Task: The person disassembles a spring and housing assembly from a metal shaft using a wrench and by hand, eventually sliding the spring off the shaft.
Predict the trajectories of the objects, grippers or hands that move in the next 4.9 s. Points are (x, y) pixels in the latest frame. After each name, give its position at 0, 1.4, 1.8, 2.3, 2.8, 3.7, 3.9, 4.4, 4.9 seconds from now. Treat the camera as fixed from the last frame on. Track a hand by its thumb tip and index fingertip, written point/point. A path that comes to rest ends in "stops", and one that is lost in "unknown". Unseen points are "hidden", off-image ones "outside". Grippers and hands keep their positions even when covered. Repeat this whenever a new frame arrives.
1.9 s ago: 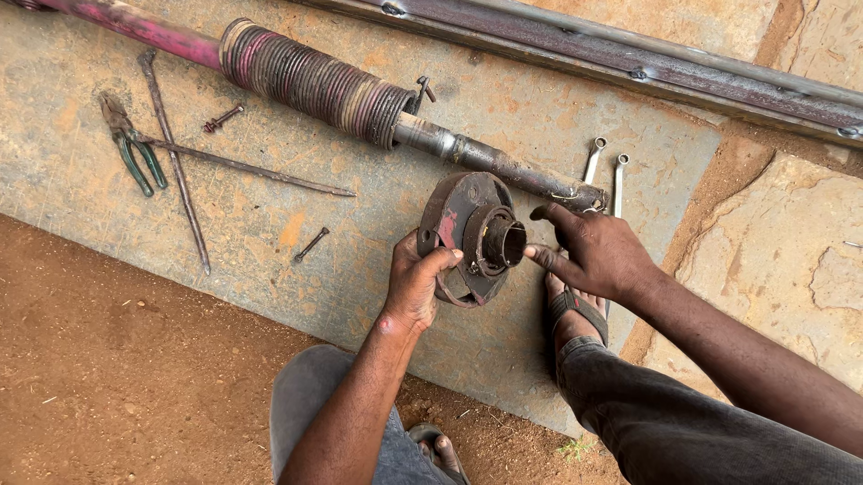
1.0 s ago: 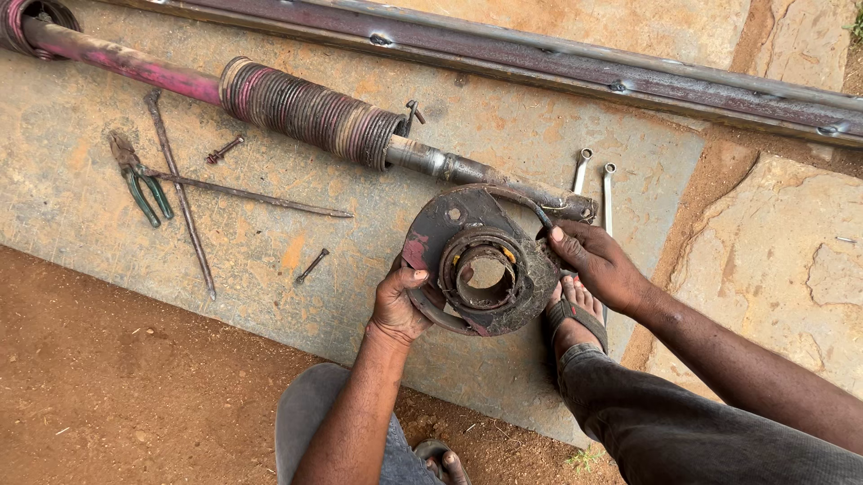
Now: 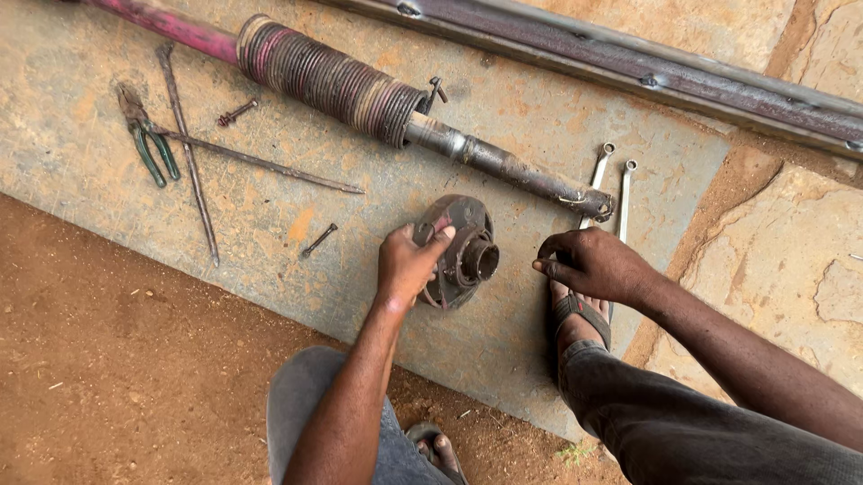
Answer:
round metal bearing housing: (456, 252) (423, 253) (419, 254) (431, 255) (420, 254) (417, 254) (416, 255) (428, 260) (411, 250)
left hand: (446, 236)/(436, 241) (458, 290)/(456, 280) (461, 285)/(455, 280) (426, 236)/(410, 219) (380, 223)/(372, 219) (375, 224)/(367, 219) (376, 225)/(367, 220) (411, 236)/(395, 222) (454, 278)/(448, 259)
right hand: (538, 273)/(545, 265) (554, 276)/(553, 264) (557, 281)/(552, 267) (547, 282)/(545, 271) (507, 313)/(483, 283) (515, 307)/(502, 284) (519, 307)/(505, 284) (522, 298)/(517, 277) (523, 288)/(522, 271)

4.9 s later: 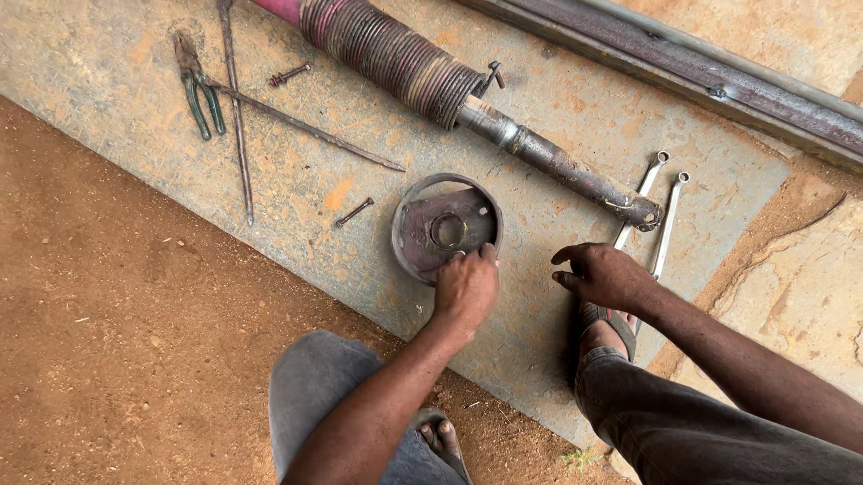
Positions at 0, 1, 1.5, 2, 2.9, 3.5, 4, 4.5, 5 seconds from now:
round metal bearing housing: (448, 229) (467, 237) (462, 241) (460, 242) (462, 241) (442, 239) (457, 236) (446, 230) (446, 230)
rusty bolt with nut: (498, 74) (498, 74) (498, 74) (498, 74) (498, 74) (498, 74) (498, 74) (502, 68) (475, 20)
left hand: (487, 263)/(483, 243) (437, 210)/(456, 210) (420, 212)/(438, 212) (419, 212)/(439, 214) (425, 211)/(442, 213) (386, 211)/(386, 222) (444, 200)/(441, 190) (487, 69)/(487, 61) (469, 26)/(466, 22)
right hand: (556, 281)/(557, 264) (502, 263)/(491, 235) (500, 266)/(494, 216) (491, 275)/(499, 231) (501, 244)/(496, 232) (538, 244)/(529, 241) (541, 202)/(537, 212) (580, 257)/(576, 257) (669, 291)/(660, 284)

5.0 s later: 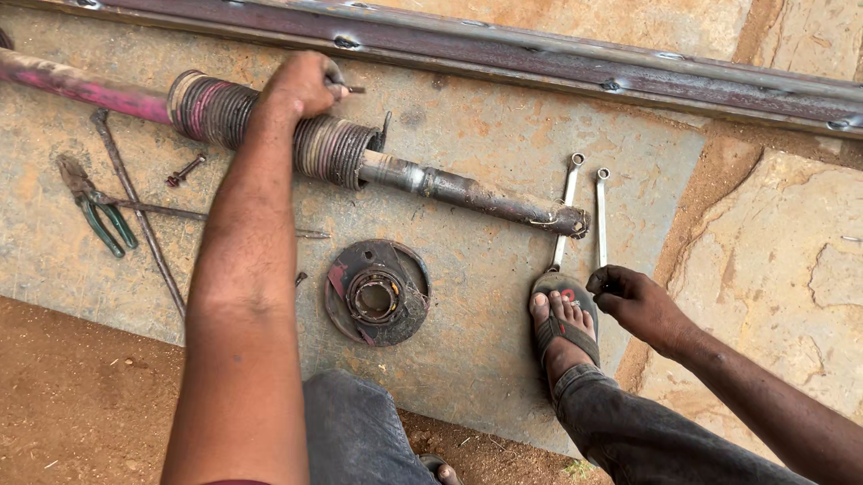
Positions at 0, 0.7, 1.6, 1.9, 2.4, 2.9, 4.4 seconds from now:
rusty bolt with nut: (348, 89) (541, 291) (537, 287) (529, 285) (520, 291) (507, 290) (460, 301)
left hand: (346, 93)/(343, 89) (534, 301)/(530, 299) (526, 294)/(527, 291) (520, 295)/(517, 288) (511, 305)/(507, 291) (500, 303)/(492, 295) (453, 281)/(443, 270)
right hand: (600, 302)/(592, 294) (561, 289)/(554, 279) (561, 291)/(551, 271) (554, 291)/(546, 277) (537, 276)/(536, 294) (527, 289)/(527, 291) (538, 286)/(546, 281)

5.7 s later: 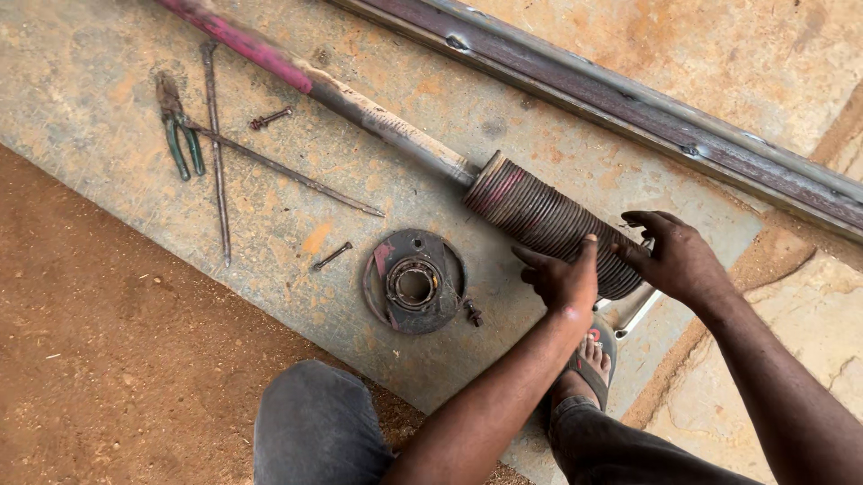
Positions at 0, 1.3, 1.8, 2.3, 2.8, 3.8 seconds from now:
large coil spring: (556, 226) (730, 268) (829, 350) (781, 305) (781, 342) (540, 231)
long metal shaft with pink paint: (425, 148) (509, 160) (527, 170) stops
left hand: (595, 241)/(507, 247) (448, 140)/(456, 120) (541, 248)/(546, 215) (712, 371)/(761, 306) (727, 302)/(734, 326) (522, 271)/(496, 267)
right hand: (617, 249)/(633, 215) (750, 342)/(754, 255) (828, 376)/(835, 295) (795, 275)/(783, 291) (773, 343)/(785, 304) (569, 287)/(549, 236)

